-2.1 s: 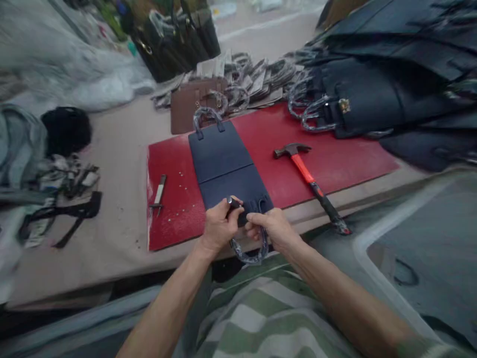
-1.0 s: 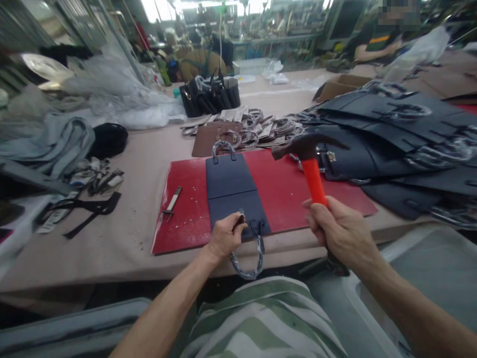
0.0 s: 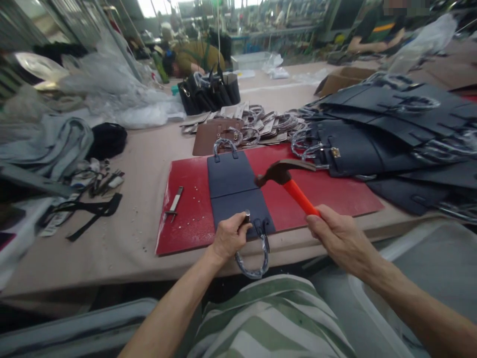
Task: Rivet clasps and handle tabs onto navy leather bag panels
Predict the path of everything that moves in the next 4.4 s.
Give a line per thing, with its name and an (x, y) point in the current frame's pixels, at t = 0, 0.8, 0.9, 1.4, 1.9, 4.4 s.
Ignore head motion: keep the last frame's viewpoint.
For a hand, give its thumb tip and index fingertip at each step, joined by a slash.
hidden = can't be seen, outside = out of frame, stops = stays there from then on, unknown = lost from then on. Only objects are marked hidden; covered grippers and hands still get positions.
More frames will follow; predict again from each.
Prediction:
flat dark steel chisel punch: (246, 219) (245, 219) (232, 208) (161, 194) (162, 199) (146, 212)
left hand: (248, 224)/(250, 223) (249, 224)/(250, 222) (238, 212)/(237, 211) (170, 200)/(169, 201) (171, 197)/(168, 202) (166, 189)/(160, 194)
right hand: (307, 216)/(314, 230) (265, 226)/(262, 209) (255, 238)/(250, 217) stops

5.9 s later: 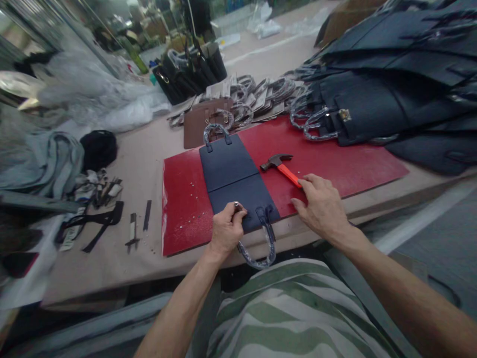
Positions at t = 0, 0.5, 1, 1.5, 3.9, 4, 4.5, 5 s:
claw hammer with orange handle: (298, 183) (294, 187) (449, 119) (305, 184) stops
flat dark steel chisel punch: (147, 215) (147, 215) (147, 215) (147, 215) (136, 208) (143, 203) (216, 201) (225, 208)
slim round metal hole punch: (238, 208) (242, 212) (244, 211) (244, 213) (187, 205) stops
left hand: (241, 211)/(245, 212) (244, 214)/(248, 215) (245, 215)/(249, 215) (245, 215)/(248, 214) (148, 214)/(146, 219) (154, 209)/(153, 212) (232, 209)/(225, 206) (232, 213)/(228, 204)
right hand: (293, 198)/(295, 185) (291, 182)/(296, 193) (337, 186)/(339, 204) (305, 187)/(310, 193) (254, 228)/(258, 228) (256, 227)/(257, 228) (253, 226)/(254, 235) (256, 226)/(255, 235)

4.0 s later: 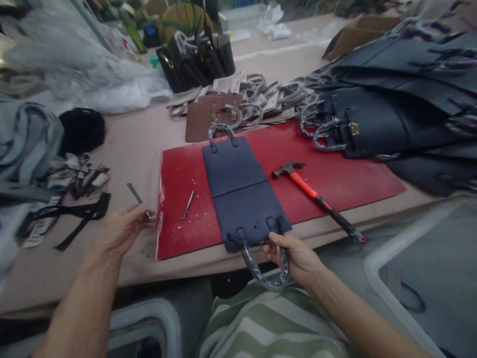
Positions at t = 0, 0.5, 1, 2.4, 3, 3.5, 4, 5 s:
flat dark steel chisel punch: (139, 200) (232, 204) (241, 209) (240, 196) (237, 200) (242, 202) stops
left hand: (150, 208)/(148, 211) (244, 215)/(235, 211) (241, 218)/(235, 208) (249, 198)/(238, 200) (246, 205)/(235, 204) (246, 208)/(236, 206) (251, 208)/(243, 206) (250, 208)/(241, 206)
right hand: (266, 235)/(265, 235) (264, 234)/(261, 243) (266, 234)/(262, 243) (256, 227)/(255, 233) (256, 227)/(258, 238) (257, 227)/(254, 233) unknown

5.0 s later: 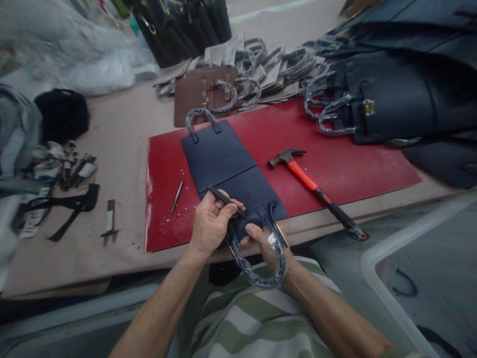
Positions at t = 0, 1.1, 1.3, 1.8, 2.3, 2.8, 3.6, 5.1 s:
claw hammer with orange handle: (313, 187) (313, 187) (313, 187) (316, 189) (324, 191) (472, 201) (316, 187) (310, 189)
flat dark steel chisel punch: (225, 200) (238, 205) (240, 207) (242, 207) (247, 213) (247, 210) (246, 214) (134, 193)
left hand: (238, 202)/(230, 199) (246, 213)/(245, 209) (247, 214)/(246, 210) (248, 216)/(248, 212) (250, 218)/(252, 216) (250, 219)/(253, 215) (253, 219)/(255, 216) (147, 199)/(145, 202)
right hand: (246, 224)/(242, 228) (253, 241)/(254, 247) (271, 246)/(272, 255) (316, 202)/(319, 192) (322, 189)/(322, 205) (390, 256)/(368, 252) (312, 190)/(313, 193) (268, 228)/(277, 208)

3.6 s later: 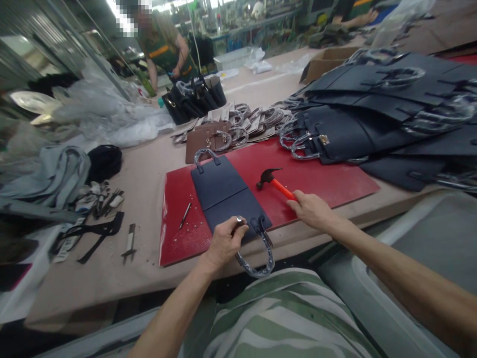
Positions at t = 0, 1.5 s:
flat dark steel chisel punch: (240, 222) (153, 214)
left hand: (245, 226)/(247, 224) (163, 218)/(161, 222)
right hand: (289, 200)/(292, 203) (260, 235)/(266, 218)

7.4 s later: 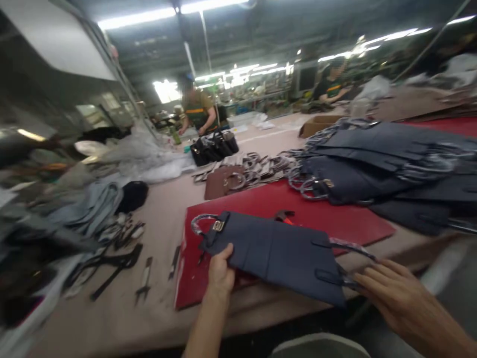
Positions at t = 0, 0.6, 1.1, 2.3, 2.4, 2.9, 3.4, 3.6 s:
claw hammer with orange handle: (287, 219) (287, 219) (287, 219) (287, 219) (291, 223) (305, 236) (307, 229) (307, 229)
navy leather bag panel with handles: (270, 253) (272, 245) (268, 247) (252, 217) (243, 219) (244, 220) (249, 223) (249, 224)
left hand: (232, 244)/(228, 235) (236, 252)/(225, 239) (234, 255)/(224, 242) (286, 265)/(288, 267) (302, 276)/(304, 278) (253, 297)/(258, 287) (285, 300)/(283, 302) (288, 303)/(287, 304)

